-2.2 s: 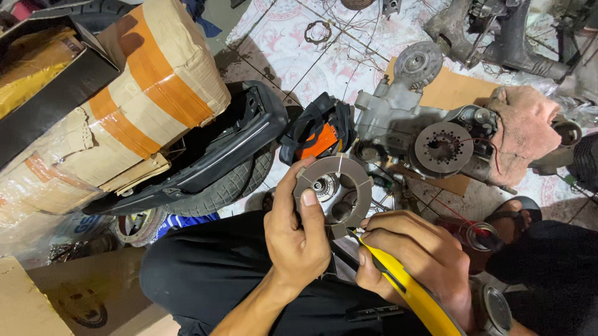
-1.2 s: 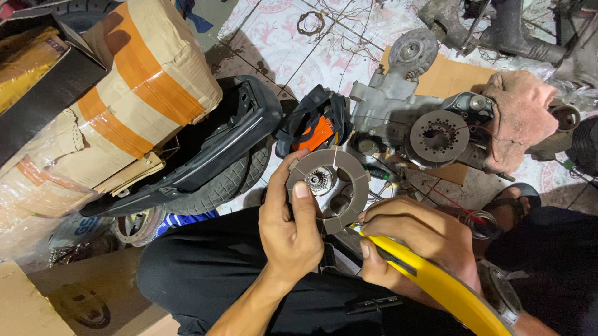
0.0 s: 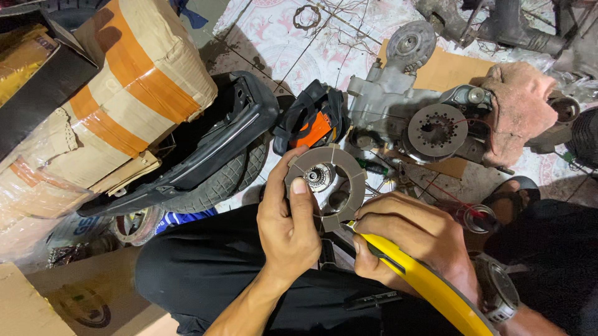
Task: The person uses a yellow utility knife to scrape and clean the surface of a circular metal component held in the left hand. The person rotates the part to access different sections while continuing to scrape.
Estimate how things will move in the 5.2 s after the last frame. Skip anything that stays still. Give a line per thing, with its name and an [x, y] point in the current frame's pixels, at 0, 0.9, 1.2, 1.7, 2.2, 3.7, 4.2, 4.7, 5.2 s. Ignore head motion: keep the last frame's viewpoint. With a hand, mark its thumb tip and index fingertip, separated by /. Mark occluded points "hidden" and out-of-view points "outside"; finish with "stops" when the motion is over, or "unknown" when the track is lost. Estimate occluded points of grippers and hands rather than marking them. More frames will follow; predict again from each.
ring-shaped clutch friction plate: [324, 189] [334, 187] [351, 180] [370, 167] [358, 172] [321, 175] stops
yellow utility knife: [422, 278] [471, 223] [453, 201] [473, 194] [464, 205] [403, 282] [399, 280] [392, 285] [394, 284]
left hand: [295, 182]/[300, 151] [297, 182]/[303, 148] [340, 187]/[323, 140] [366, 200]/[316, 136] [345, 191]/[338, 160] [303, 193]/[283, 159] stops
right hand: [357, 230]/[356, 231] [425, 176]/[425, 160] [376, 179]/[387, 159] [398, 167]/[410, 150] [394, 172]/[402, 157] [353, 242]/[362, 226] [349, 240]/[359, 224] [349, 244]/[355, 227] [349, 244]/[356, 228]

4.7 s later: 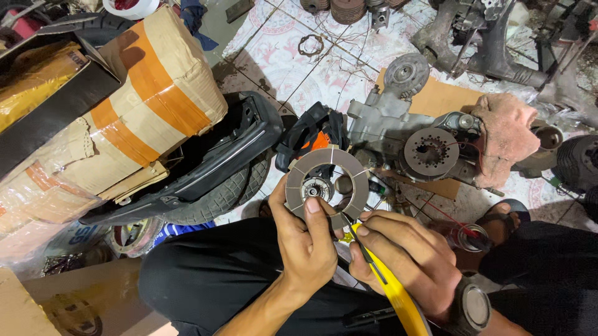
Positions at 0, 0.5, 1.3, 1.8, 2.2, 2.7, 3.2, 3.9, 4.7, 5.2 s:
ring-shaped clutch friction plate: [326, 188] [328, 187] [330, 189] [329, 190] [330, 190] [331, 191] [334, 193] [335, 193] [341, 195] [336, 192]
yellow utility knife: [392, 285] [394, 283] [393, 285] [396, 285] [396, 285] [400, 288] [422, 286] [419, 286] [428, 283] [422, 285]
left hand: [313, 204]/[295, 173] [313, 203]/[297, 173] [315, 205]/[298, 175] [315, 206]/[302, 177] [317, 204]/[306, 178] [313, 204]/[300, 173] [315, 206]/[301, 176] [317, 205]/[302, 176] [323, 207]/[310, 177] [317, 205]/[303, 176]
right hand: [353, 247]/[359, 232] [353, 248]/[360, 232] [353, 248]/[360, 232] [353, 247]/[362, 232] [353, 250]/[360, 232] [358, 251]/[362, 242] [363, 246]/[363, 239] [363, 246]/[363, 241] [367, 245]/[371, 237] [367, 244]/[366, 234]

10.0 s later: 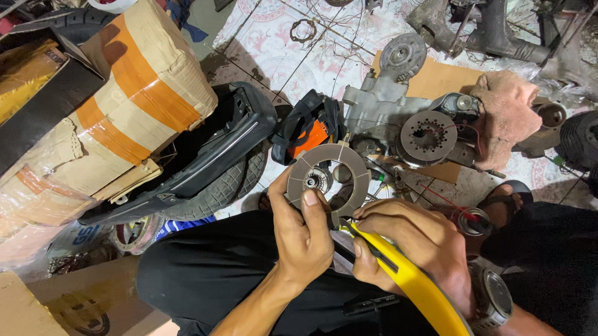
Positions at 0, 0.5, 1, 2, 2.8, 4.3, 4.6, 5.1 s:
ring-shaped clutch friction plate: [327, 185] [328, 182] [342, 183] [339, 177] [328, 181] [322, 186] [326, 187] [327, 186]
yellow utility knife: [409, 278] [435, 276] [442, 204] [512, 229] [453, 268] [456, 283] [457, 283] [463, 283]
left hand: [309, 197]/[296, 168] [305, 195]/[295, 165] [338, 199]/[316, 166] [354, 207]/[328, 187] [341, 211]/[312, 179] [338, 221]/[285, 175] [340, 216]/[313, 194] [341, 216]/[311, 185]
right hand: [357, 237]/[357, 228] [373, 246]/[380, 220] [376, 184]/[397, 164] [459, 202]/[456, 159] [381, 232]/[383, 220] [381, 238]/[381, 225] [381, 240]/[383, 223] [388, 230]/[390, 225]

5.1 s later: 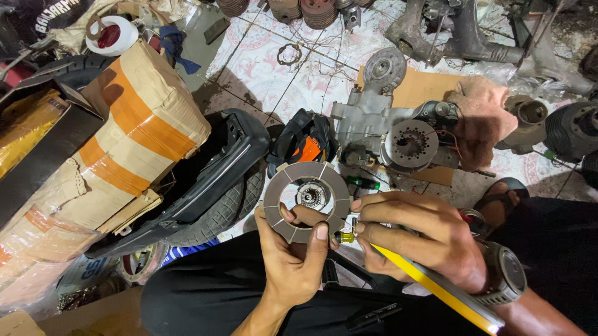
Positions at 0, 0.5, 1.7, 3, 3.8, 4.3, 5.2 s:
ring-shaped clutch friction plate: [306, 203] [304, 204] [304, 204] [307, 203] [310, 201] [316, 199] [322, 202]
yellow utility knife: [430, 282] [426, 283] [429, 284] [435, 266] [416, 263] [439, 234] [415, 219]
left hand: [322, 229]/[292, 202] [323, 231]/[287, 198] [321, 233]/[281, 199] [322, 229]/[292, 205] [324, 226]/[297, 217] [261, 234]/[272, 194] [341, 224]/[306, 191]
right hand: [360, 239]/[361, 234] [356, 241]/[355, 233] [355, 246]/[358, 235] [376, 239]/[370, 216] [373, 239]/[358, 230] [398, 194]/[397, 190] [361, 203]/[376, 177]

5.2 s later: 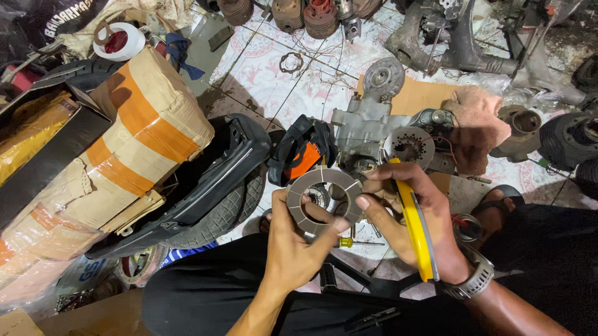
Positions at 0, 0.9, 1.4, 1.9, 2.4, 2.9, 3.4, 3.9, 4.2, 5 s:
ring-shaped clutch friction plate: [324, 202] [313, 186] [306, 191] [304, 193] [302, 200] [290, 206] [294, 204] [294, 213] [295, 208] [302, 205]
yellow utility knife: [413, 218] [396, 261] [380, 275] [374, 272] [362, 274] [348, 273] [346, 270] [397, 259] [432, 243] [424, 247]
left hand: [342, 223]/[309, 191] [311, 214]/[303, 196] [306, 218]/[295, 194] [304, 221]/[293, 199] [300, 230]/[290, 222] [302, 239]/[285, 233] [308, 234]/[292, 230] [318, 232]/[298, 239] [318, 229]/[299, 227] [321, 230]/[289, 203]
right hand: [362, 203]/[376, 179] [360, 245]/[359, 215] [339, 250]/[341, 231] [336, 247]/[340, 229] [333, 263]/[338, 241] [356, 280]/[335, 247] [348, 266]/[340, 237] [371, 260]/[378, 230] [383, 234]/[393, 206] [357, 239]/[365, 215]

